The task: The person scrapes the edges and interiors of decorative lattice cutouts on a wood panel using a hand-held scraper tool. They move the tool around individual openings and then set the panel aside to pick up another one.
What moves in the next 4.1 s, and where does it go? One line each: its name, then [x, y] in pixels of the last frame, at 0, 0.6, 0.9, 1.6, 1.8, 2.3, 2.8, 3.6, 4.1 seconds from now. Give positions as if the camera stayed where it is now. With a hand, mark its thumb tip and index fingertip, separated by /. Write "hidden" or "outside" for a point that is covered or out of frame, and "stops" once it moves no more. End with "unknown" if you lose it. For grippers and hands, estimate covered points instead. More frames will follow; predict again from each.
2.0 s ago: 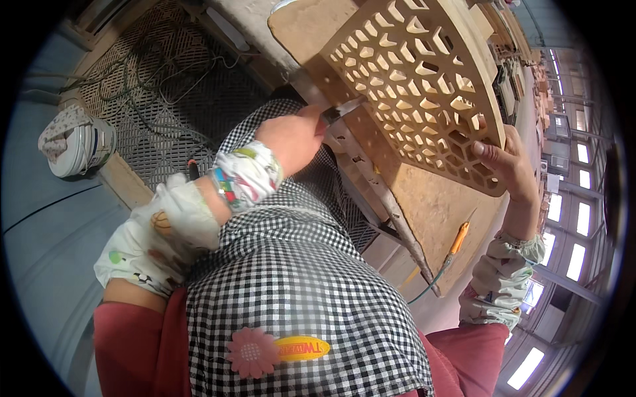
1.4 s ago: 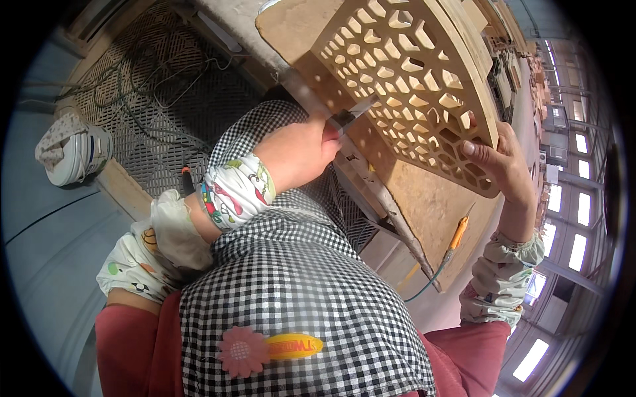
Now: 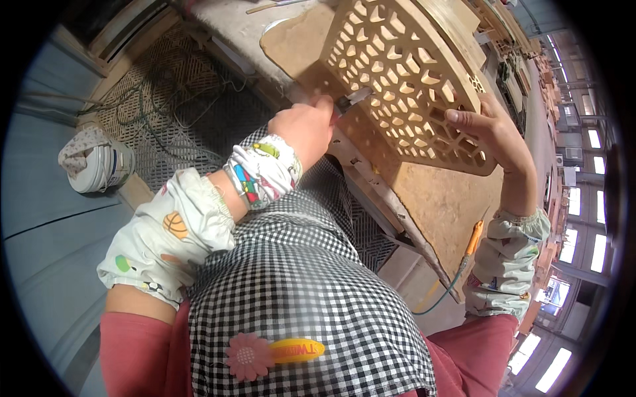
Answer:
red-handled scraper tool: [336, 109] [334, 112] [338, 124] [311, 154] [319, 135] [334, 126] [335, 133] [333, 136] [348, 127]
left hand: [331, 120]/[317, 110] [330, 128]/[317, 111] [337, 139]/[325, 130] [310, 164]/[298, 161] [318, 145]/[306, 140] [336, 129]/[329, 138] [335, 140]/[325, 137] [330, 152]/[308, 141] [345, 143]/[327, 131]
right hand: [446, 111]/[438, 101] [449, 124]/[445, 116] [454, 133]/[452, 120] [473, 123]/[482, 118] [473, 113]/[480, 123] [473, 109]/[482, 119] [478, 104]/[482, 116] [466, 102]/[478, 134] [459, 102]/[475, 138]

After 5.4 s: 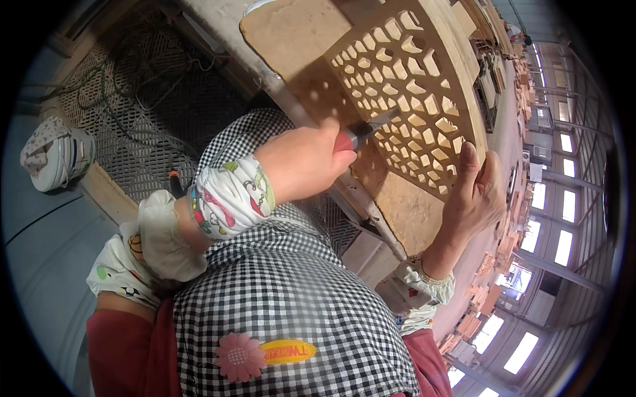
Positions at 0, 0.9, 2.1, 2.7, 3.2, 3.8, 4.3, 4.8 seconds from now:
red-handled scraper tool: [348, 139] [352, 110] [344, 132] [334, 141] [326, 150] [339, 148] [340, 144] [334, 154]
left hand: [347, 156]/[323, 140] [338, 126]/[321, 107] [342, 151]/[317, 136] [332, 153]/[326, 140] [320, 170]/[299, 151] [339, 163]/[324, 149] [342, 152]/[337, 162] [328, 174]/[309, 155]
right hand: [466, 139]/[468, 174] [465, 125]/[470, 167] [473, 143]/[471, 174] [475, 152]/[472, 163] [476, 151]/[471, 160] [478, 160]/[476, 152] [476, 158]/[473, 154] [476, 149]/[471, 157]

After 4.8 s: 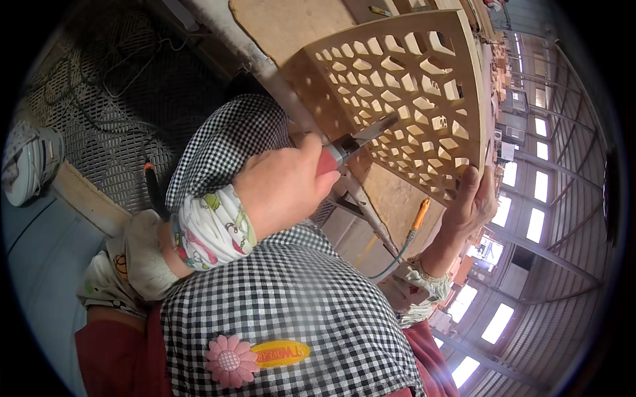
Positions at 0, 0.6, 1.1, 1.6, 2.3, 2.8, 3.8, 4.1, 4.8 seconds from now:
wooden lattice panel: [403, 101] [410, 104] [421, 114] [425, 117] [409, 106] [408, 107] [406, 106] [406, 104] [410, 110]
red-handled scraper tool: [332, 156] [336, 149] [336, 139] [353, 129] [335, 164] [336, 168] [333, 173] [334, 174] [345, 135]
left hand: [326, 177]/[304, 156] [329, 168]/[308, 143] [327, 161]/[308, 136] [341, 147]/[326, 126] [350, 147]/[344, 180] [359, 152]/[345, 179] [355, 150]/[346, 182] [353, 154]/[344, 184] [342, 153]/[318, 136]
right hand: [476, 162]/[466, 163] [473, 151]/[464, 178] [465, 149]/[463, 183] [465, 152]/[465, 184] [469, 157]/[467, 183] [472, 158]/[464, 176] [467, 159]/[465, 183] [469, 157]/[466, 181] [464, 154]/[465, 188]

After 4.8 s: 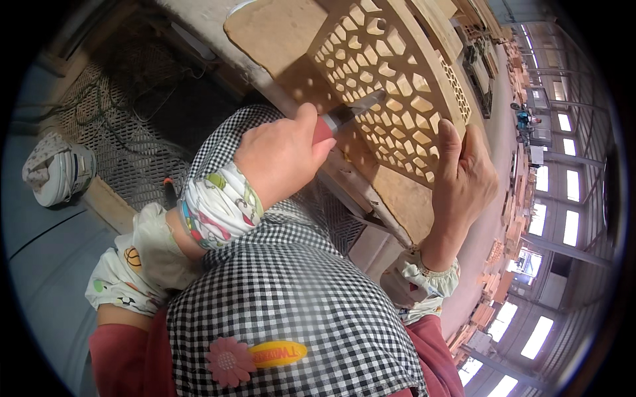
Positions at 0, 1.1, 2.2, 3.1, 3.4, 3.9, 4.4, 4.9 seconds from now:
wooden lattice panel: [378, 87] [381, 85] [394, 86] [419, 86] [422, 106] [419, 106] [408, 96] [401, 93]
red-handled scraper tool: [326, 125] [323, 124] [320, 130] [314, 100] [329, 104] [351, 109] [361, 131] [350, 140]
left hand: [325, 142]/[301, 129] [319, 142]/[296, 123] [325, 147]/[304, 138] [312, 117]/[295, 94] [333, 119]/[312, 98] [346, 128]/[324, 105] [364, 147]/[334, 136] [358, 151]/[330, 138]
right hand: [443, 119]/[459, 161] [446, 114]/[458, 153] [423, 128]/[441, 150] [429, 115]/[440, 136] [440, 117]/[449, 137] [455, 120]/[462, 146] [457, 127]/[469, 157] [457, 129]/[474, 162]

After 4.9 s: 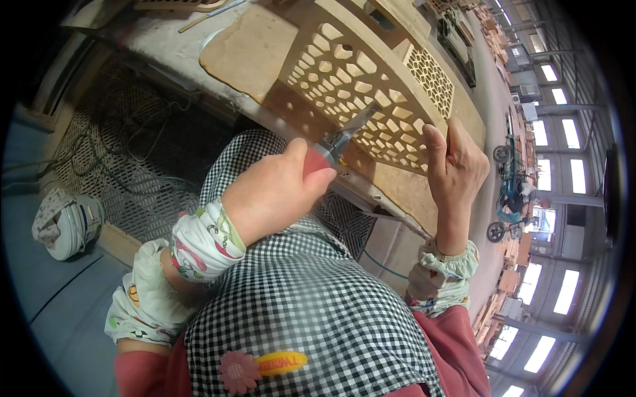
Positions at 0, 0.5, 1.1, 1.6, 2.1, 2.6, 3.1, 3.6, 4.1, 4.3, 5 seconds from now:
wooden lattice panel: [360, 99] [355, 86] [352, 80] [354, 77] [349, 78] [359, 78] [358, 79] [369, 87] [374, 90] [371, 90] [366, 90]
red-handled scraper tool: [320, 157] [287, 168] [302, 141] [284, 154] [286, 135] [279, 171] [298, 129] [319, 120] [335, 116] [320, 118] [311, 136]
left hand: [328, 167]/[301, 159] [289, 183]/[269, 177] [308, 147]/[294, 164] [298, 148]/[287, 170] [291, 142]/[285, 159] [284, 179]/[275, 190] [293, 153]/[265, 132] [310, 146]/[281, 121] [322, 137]/[297, 117] [310, 139]/[283, 121] [307, 159]/[280, 140]
right hand: [422, 123]/[448, 150] [424, 107]/[445, 133] [425, 108]/[447, 137] [426, 104]/[448, 134] [420, 116]/[446, 142] [427, 111]/[448, 141] stops

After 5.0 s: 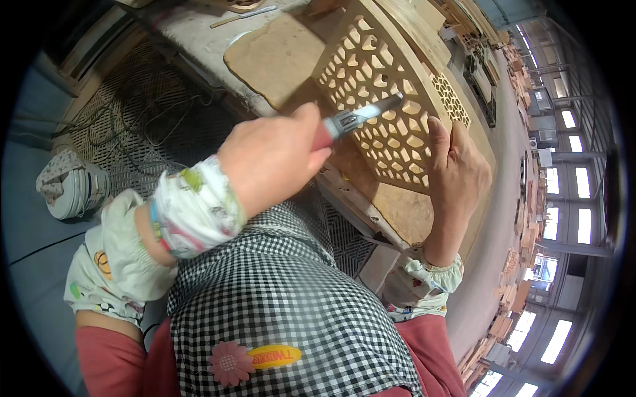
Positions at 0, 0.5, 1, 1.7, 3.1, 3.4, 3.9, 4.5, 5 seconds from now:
wooden lattice panel: [380, 99] [370, 100] [367, 102] [368, 100] [371, 98] [373, 96] [376, 100] [371, 96] [370, 96]
red-handled scraper tool: [326, 131] [308, 168] [323, 168] [320, 172] [326, 159] [324, 157] [292, 178] [308, 170] [317, 164]
left hand: [320, 151]/[298, 130] [323, 159]/[314, 180] [342, 162]/[329, 183] [337, 166]/[322, 187] [330, 169]/[308, 161] [328, 164]/[314, 157] [298, 187]/[285, 184] [323, 157]/[317, 183] [337, 151]/[322, 172]
right hand: [431, 120]/[450, 154] [434, 131]/[452, 159] [432, 133]/[449, 158] [434, 131]/[449, 160] [432, 127]/[451, 159] [434, 124]/[450, 159] [437, 122]/[450, 154] [431, 130]/[450, 162] [431, 131]/[450, 164]

